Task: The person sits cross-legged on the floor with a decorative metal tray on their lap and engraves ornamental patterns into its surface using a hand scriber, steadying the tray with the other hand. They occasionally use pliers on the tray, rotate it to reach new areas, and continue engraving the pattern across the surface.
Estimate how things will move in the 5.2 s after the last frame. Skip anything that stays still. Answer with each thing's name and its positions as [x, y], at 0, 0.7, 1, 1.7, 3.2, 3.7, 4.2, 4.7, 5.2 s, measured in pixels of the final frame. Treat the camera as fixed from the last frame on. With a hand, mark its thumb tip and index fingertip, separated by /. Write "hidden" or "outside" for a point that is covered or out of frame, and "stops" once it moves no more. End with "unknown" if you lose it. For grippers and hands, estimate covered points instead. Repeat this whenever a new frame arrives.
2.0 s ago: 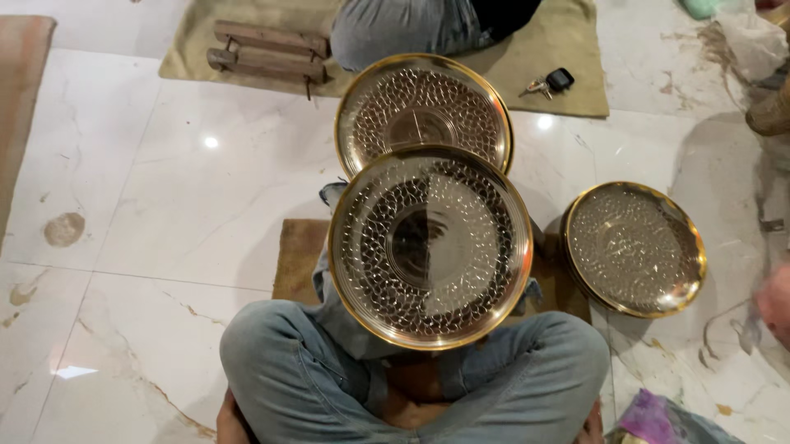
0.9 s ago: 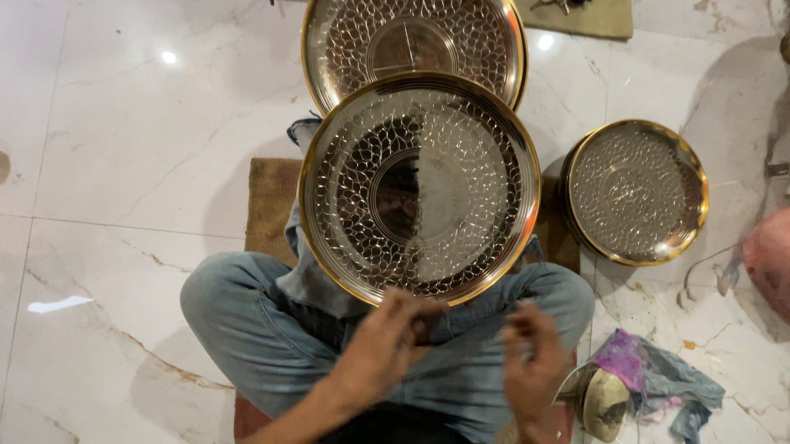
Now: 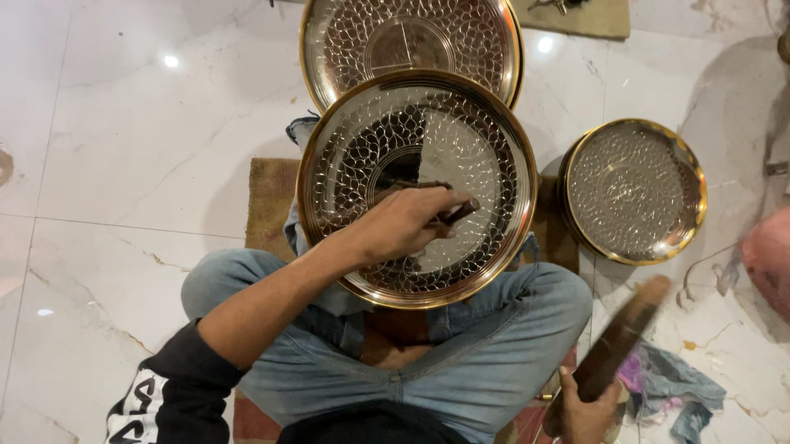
long wooden mallet stick: [614, 347] [576, 226] [543, 244] [542, 250] [565, 244] [580, 245] [551, 259] [570, 259] [529, 272]
left hand: [448, 231]/[471, 195] [449, 230]/[466, 201] [445, 233]/[473, 201] [443, 234]/[470, 206] [432, 238]/[462, 214] [430, 238]/[466, 217] [433, 243]/[462, 220] [429, 245]/[458, 224] [426, 244]/[456, 225]
right hand: [566, 367]/[599, 364] [562, 278]/[595, 217] [554, 285]/[584, 228] [556, 288]/[590, 225] [549, 306]/[578, 244] [552, 304]/[583, 242] [533, 311]/[568, 251] [545, 308]/[572, 261] [522, 312]/[556, 258]

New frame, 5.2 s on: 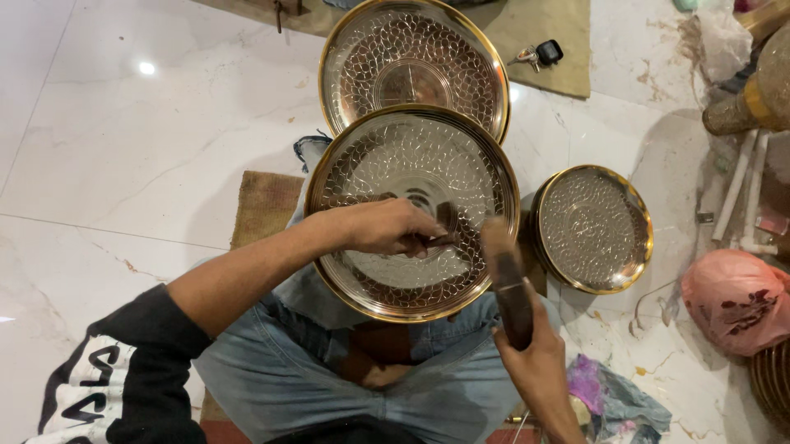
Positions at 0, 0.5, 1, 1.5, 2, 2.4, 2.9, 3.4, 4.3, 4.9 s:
small dark metal punch: [441, 241] [437, 242] [434, 242] [436, 242] [433, 243] [432, 246] [434, 250] stops
long wooden mallet stick: [510, 290] [492, 317] [529, 313] [511, 320] [486, 327] [496, 331] [492, 332] [483, 334] [480, 337] [495, 338]
left hand: [420, 258]/[448, 243] [416, 257]/[449, 242] [417, 258]/[441, 241] [414, 256]/[441, 240] [411, 261]/[439, 247] [411, 262]/[439, 247] [408, 265]/[435, 253] [411, 267]/[437, 256] [406, 269]/[432, 258] [404, 267]/[431, 256]
right hand: [503, 328]/[534, 278] [480, 356]/[517, 295] [495, 359]/[547, 303] [487, 370]/[520, 315] [476, 381]/[510, 325] [480, 385]/[512, 328] [476, 389]/[508, 332] [477, 389]/[506, 326] [469, 390]/[501, 333] [474, 387]/[507, 333]

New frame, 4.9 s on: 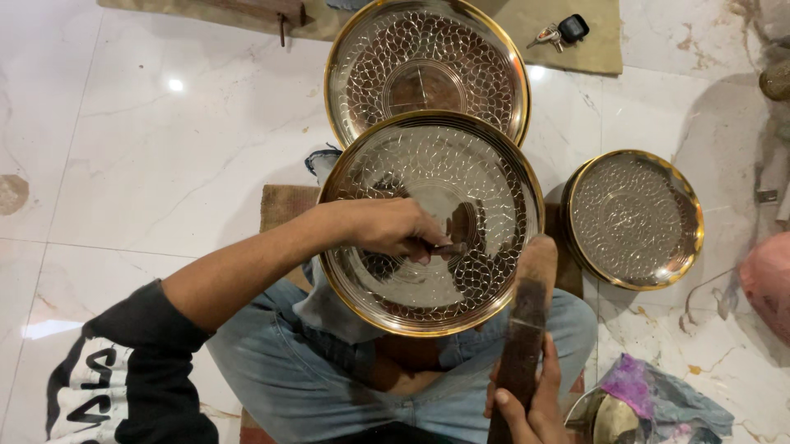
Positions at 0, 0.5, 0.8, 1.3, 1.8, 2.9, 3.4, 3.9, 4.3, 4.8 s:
small dark metal punch: [448, 249] [443, 250] [329, 173] hidden hidden hidden hidden hidden hidden hidden
long wooden mallet stick: [525, 335] [527, 337] [574, 334] hidden hidden hidden hidden hidden hidden hidden
dark metal divider scriber: hidden [205, 376] [205, 376] [197, 355] [119, 290] [476, 262] [482, 247] [463, 240] [453, 232] [441, 220]
left hand: [423, 266]/[450, 253] [420, 264]/[447, 253] [340, 181]/[349, 167] [210, 351]/[191, 356] [104, 302]/[113, 307] [279, 176]/[268, 158] [443, 247]/[418, 163] [436, 237]/[409, 162] [436, 237]/[411, 164] [434, 238]/[420, 176]
right hand: [504, 387]/[538, 329] [498, 387]/[536, 333] [547, 377]/[602, 333] [534, 400]/[559, 397] [532, 333]/[550, 316] [477, 280]/[488, 253] [472, 263]/[487, 226] [461, 257]/[464, 220] [457, 257]/[455, 218] [450, 241]/[445, 205]

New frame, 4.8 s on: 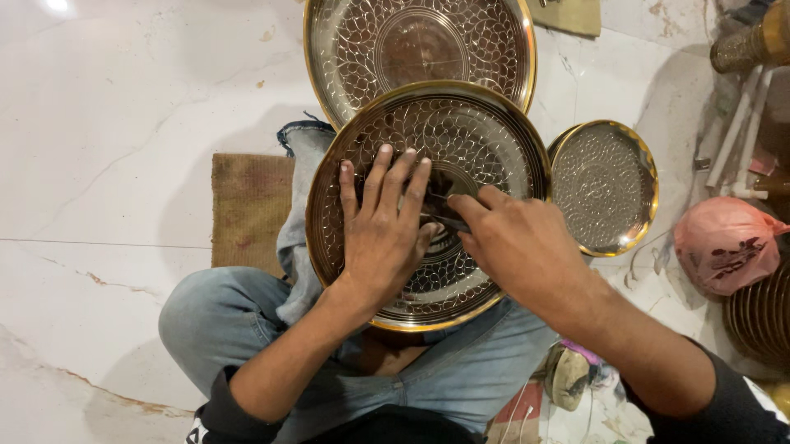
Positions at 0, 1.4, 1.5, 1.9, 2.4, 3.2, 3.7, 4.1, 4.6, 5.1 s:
dark metal divider scriber: [447, 212] [467, 231] [467, 228] [469, 226] [472, 230] [476, 230] [476, 227] [476, 226] [466, 222] [461, 222]
left hand: [435, 230]/[427, 164] [422, 219]/[427, 186] [420, 216]/[422, 181] [424, 217]/[417, 180] [428, 224]/[412, 177] [424, 222]/[407, 178] [424, 223]/[410, 184] [427, 223]/[411, 184] [419, 208]/[419, 190] [419, 211]/[417, 199]
right hand: [461, 239]/[455, 199] [525, 244]/[474, 230] [526, 241]/[475, 229] [529, 232]/[480, 228] [527, 231]/[484, 227] [528, 221]/[488, 222] [523, 233]/[479, 229] [527, 235]/[479, 229] [523, 227]/[476, 224] [518, 228]/[473, 226]

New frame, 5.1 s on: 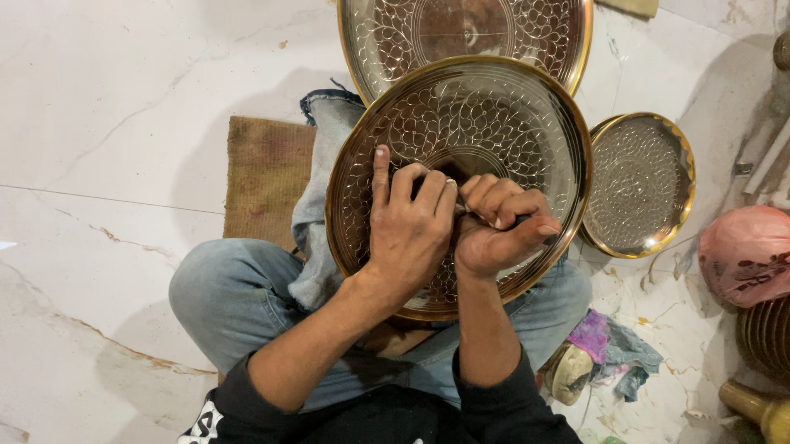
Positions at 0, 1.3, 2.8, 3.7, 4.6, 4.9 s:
gold-rimmed engraved metal tray: [458, 187] [459, 186] [448, 201] [456, 193] [511, 204] [696, 186]
gold-rimmed engraved metal tray: [464, 20] [464, 20] hidden hidden [450, 28] [406, 11]
dark metal divider scriber: [490, 216] [481, 209] [462, 201] [575, 181] [640, 258] [684, 292]
left hand: [446, 200]/[445, 187] [455, 214]/[465, 173] [352, 162]/[339, 179] [327, 139]/[327, 122] [322, 3]/[313, 27] outside/[275, 24]
right hand: [556, 231]/[503, 222] [510, 231]/[488, 186] [461, 227]/[497, 215] [546, 213]/[546, 163] [623, 235]/[620, 230] [695, 269]/[696, 264]

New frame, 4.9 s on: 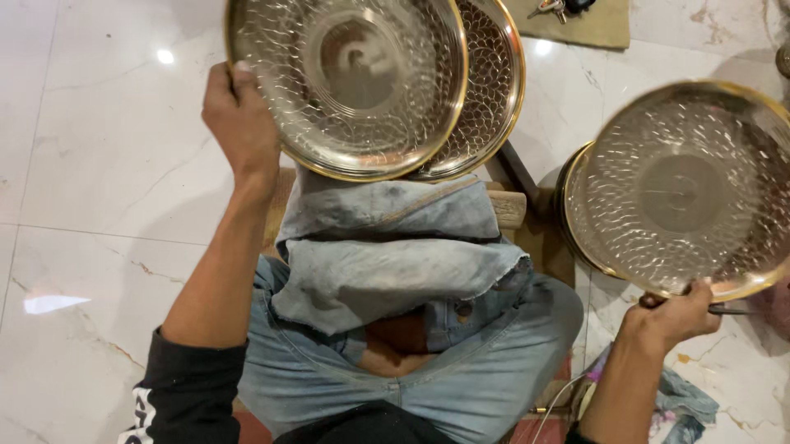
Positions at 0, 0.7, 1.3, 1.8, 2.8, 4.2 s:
gold-rimmed engraved metal tray: [689, 192] [637, 217] [652, 209] stops
gold-rimmed engraved metal tray: [351, 62] [404, 198] [405, 198] [407, 197] [403, 194] [398, 201]
dark metal divider scriber: [697, 306] [655, 305] [517, 263] [439, 222] [399, 197] [437, 223]
left hand: [238, 64]/[254, 83] [294, 205]/[305, 205] [408, 232]/[354, 166] [422, 226]/[364, 153] [307, 173]/[311, 167] [307, 173]/[314, 166]
right hand: [703, 279]/[706, 274] [650, 284]/[648, 292] [509, 282]/[522, 239] [442, 249]/[444, 206] [434, 220]/[437, 202] [460, 226]/[441, 213]

